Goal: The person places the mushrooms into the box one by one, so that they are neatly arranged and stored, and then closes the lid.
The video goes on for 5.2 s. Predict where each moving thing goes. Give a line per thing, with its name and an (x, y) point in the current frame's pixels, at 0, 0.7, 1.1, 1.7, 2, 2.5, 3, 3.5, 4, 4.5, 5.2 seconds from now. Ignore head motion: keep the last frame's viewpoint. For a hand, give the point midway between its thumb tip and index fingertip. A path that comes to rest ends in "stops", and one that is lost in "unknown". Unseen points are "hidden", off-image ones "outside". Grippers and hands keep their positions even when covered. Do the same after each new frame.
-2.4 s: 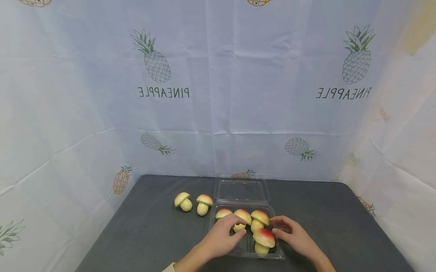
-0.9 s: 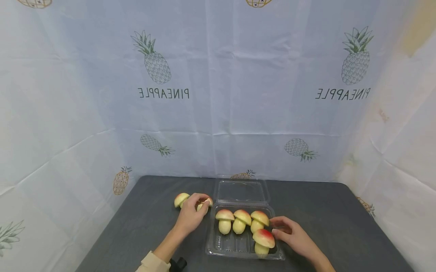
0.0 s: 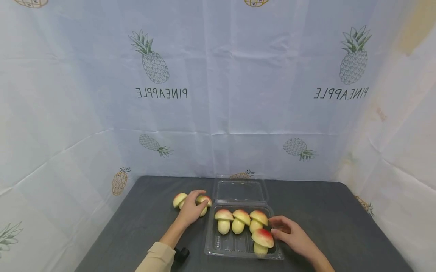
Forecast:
toy mushroom with red and yellow cap: (203, 204) (204, 204) (204, 203) (205, 203) (208, 204) (215, 209) (223, 215) (233, 226) (239, 235) (240, 239) (240, 240)
left hand: (206, 199) (208, 202) (207, 201) (208, 199) (212, 201) (219, 206) (227, 213) (237, 224) (245, 234) (245, 241) (233, 227)

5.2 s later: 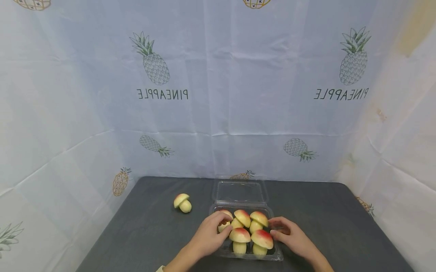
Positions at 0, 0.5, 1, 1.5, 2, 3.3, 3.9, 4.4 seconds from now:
left hand: (233, 228) (220, 218) (207, 211) (195, 205) (187, 198) (180, 197) (183, 198) (185, 199)

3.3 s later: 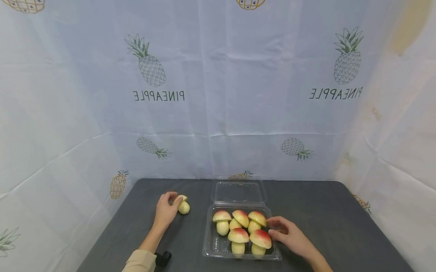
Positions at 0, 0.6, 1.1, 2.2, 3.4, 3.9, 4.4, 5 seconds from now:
toy mushroom with red and yellow cap: (182, 204) (181, 204) (183, 206) (194, 209) (212, 218) (219, 226) (220, 233) (221, 240)
left hand: (178, 198) (181, 199) (183, 200) (197, 205) (216, 215) (223, 223) (225, 233) (226, 242)

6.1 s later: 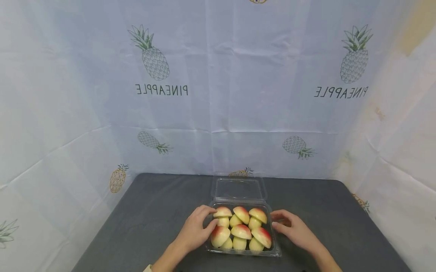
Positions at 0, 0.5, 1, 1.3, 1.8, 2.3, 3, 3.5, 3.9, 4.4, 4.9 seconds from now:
clear plastic box with hinged lid: (241, 218) (241, 218) (241, 218) (241, 218) (241, 218) (241, 218) (241, 215) (241, 209) (241, 209) (242, 211) (241, 213)
left hand: (217, 220) (209, 209) (206, 200) (208, 195) (211, 195) (213, 195) (213, 193) (212, 186) (210, 179) (208, 176) (206, 180)
right hand: (273, 222) (273, 213) (274, 200) (273, 195) (271, 193) (268, 197) (268, 193) (268, 185) (270, 180) (274, 178) (278, 183)

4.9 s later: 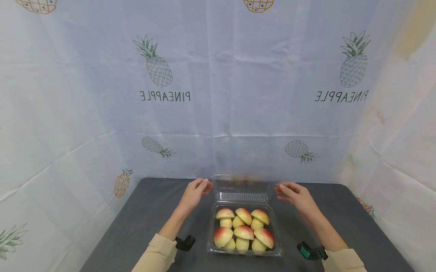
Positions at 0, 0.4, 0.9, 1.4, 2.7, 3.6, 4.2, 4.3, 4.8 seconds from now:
toy mushroom with red and yellow cap: (243, 237) (243, 237) (243, 237) (243, 237) (243, 237) (242, 231) stops
toy mushroom with red and yellow cap: (224, 238) (224, 238) (224, 238) (224, 238) (224, 238) (223, 231) stops
clear plastic box with hinged lid: (243, 217) (244, 219) (244, 223) (244, 225) (244, 227) (242, 222) stops
left hand: (209, 184) (209, 192) (210, 204) (211, 215) (214, 227) (217, 226) stops
right hand: (280, 187) (281, 194) (281, 207) (278, 218) (276, 228) (276, 228) (274, 231) stops

